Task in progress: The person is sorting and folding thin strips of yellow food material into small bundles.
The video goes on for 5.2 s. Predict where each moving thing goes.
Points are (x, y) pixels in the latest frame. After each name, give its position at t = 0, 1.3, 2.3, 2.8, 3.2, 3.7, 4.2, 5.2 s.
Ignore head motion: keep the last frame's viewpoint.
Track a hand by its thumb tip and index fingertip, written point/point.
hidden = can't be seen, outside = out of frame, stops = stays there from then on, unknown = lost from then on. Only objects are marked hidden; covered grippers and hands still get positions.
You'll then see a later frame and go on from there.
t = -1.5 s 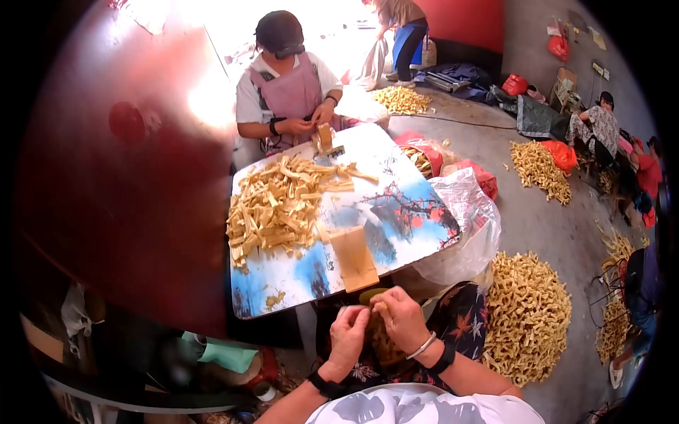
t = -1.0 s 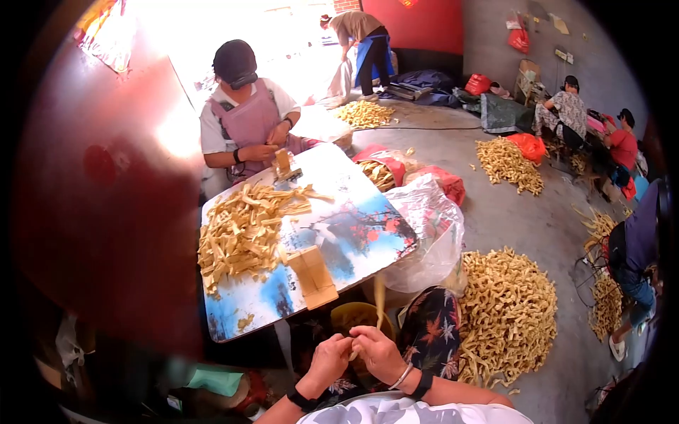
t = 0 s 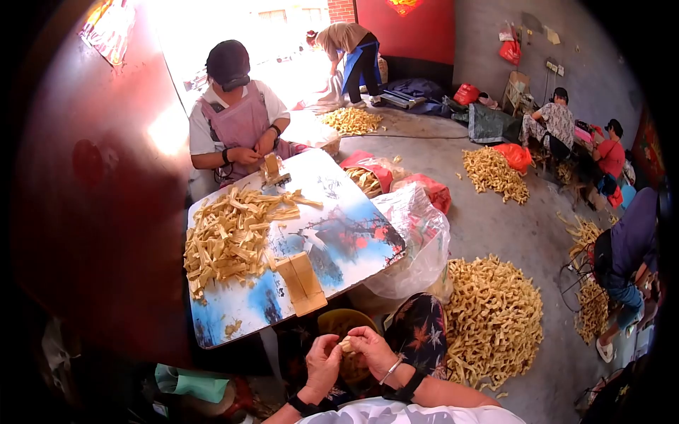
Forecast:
short yellow tofu skin strip: (346, 344) (331, 338) (297, 270) (306, 296) (319, 334) (338, 344) (347, 357) (345, 348)
left hand: (341, 348)/(338, 340) (325, 349)/(327, 346) (284, 274)/(283, 275) (298, 294)/(303, 287) (317, 321)/(326, 322) (327, 346)/(327, 343) (341, 357)/(345, 356) (340, 348)/(342, 342)
right hand: (349, 339)/(348, 335) (328, 334)/(332, 336) (307, 264)/(311, 261) (319, 294)/(322, 294) (331, 335)/(332, 334) (345, 333)/(340, 332) (349, 353)/(353, 350) (352, 341)/(347, 345)

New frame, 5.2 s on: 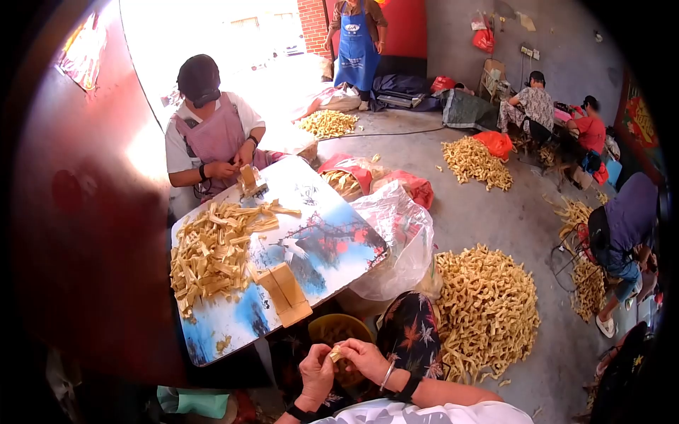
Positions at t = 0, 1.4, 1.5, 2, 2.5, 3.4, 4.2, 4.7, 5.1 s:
short yellow tofu skin strip: (335, 354) (332, 347) (332, 348) (310, 325) (282, 283) hidden hidden hidden hidden
long yellow tofu skin strip: hidden hidden hidden hidden hidden hidden hidden (468, 363) (415, 348)
left hand: (331, 355)/(332, 349) (335, 359)/(338, 361) (330, 358)/(333, 360) (302, 346)/(303, 343) (272, 290)/(272, 292) (286, 333)/(290, 325) (349, 355)/(354, 345) (338, 360)/(336, 358) (387, 342)/(395, 356)
right hand: (341, 347)/(337, 352) (330, 341)/(332, 337) (327, 343)/(329, 336) (309, 332)/(309, 331) (288, 279)/(291, 276) (471, 315)/(466, 316) (444, 367)/(445, 361) (471, 344)/(474, 346) (419, 356)/(413, 346)

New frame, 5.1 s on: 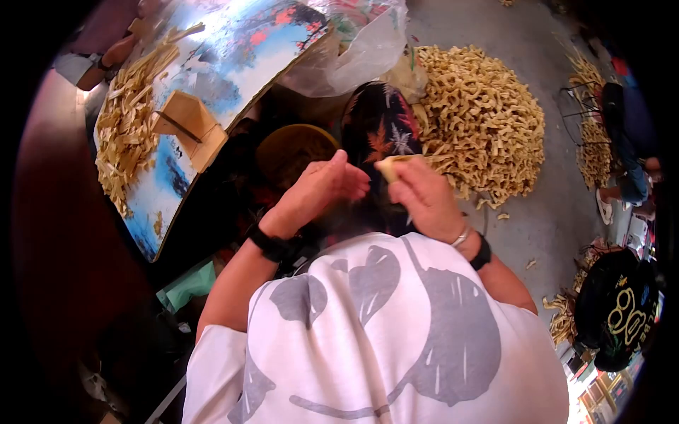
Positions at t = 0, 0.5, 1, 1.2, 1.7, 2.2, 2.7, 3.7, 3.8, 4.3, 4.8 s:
long yellow tofu skin strip: (390, 169) (377, 191) (247, 160) (315, 135) (421, 130) (291, 61) (253, 139) (266, 187) (265, 197) (251, 190) (238, 188)
left hand: (349, 159)/(364, 180) (367, 115)/(405, 107) unknown
right hand: (398, 183)/(388, 167) (429, 217)/(429, 214) (489, 214)/(489, 209) (498, 185)/(497, 184) (439, 140)/(437, 122) (420, 94)/(419, 97) (298, 73)/(304, 78) (259, 191)/(258, 193) (266, 174)/(268, 180) (253, 188)/(256, 180) (243, 191)/(251, 188)

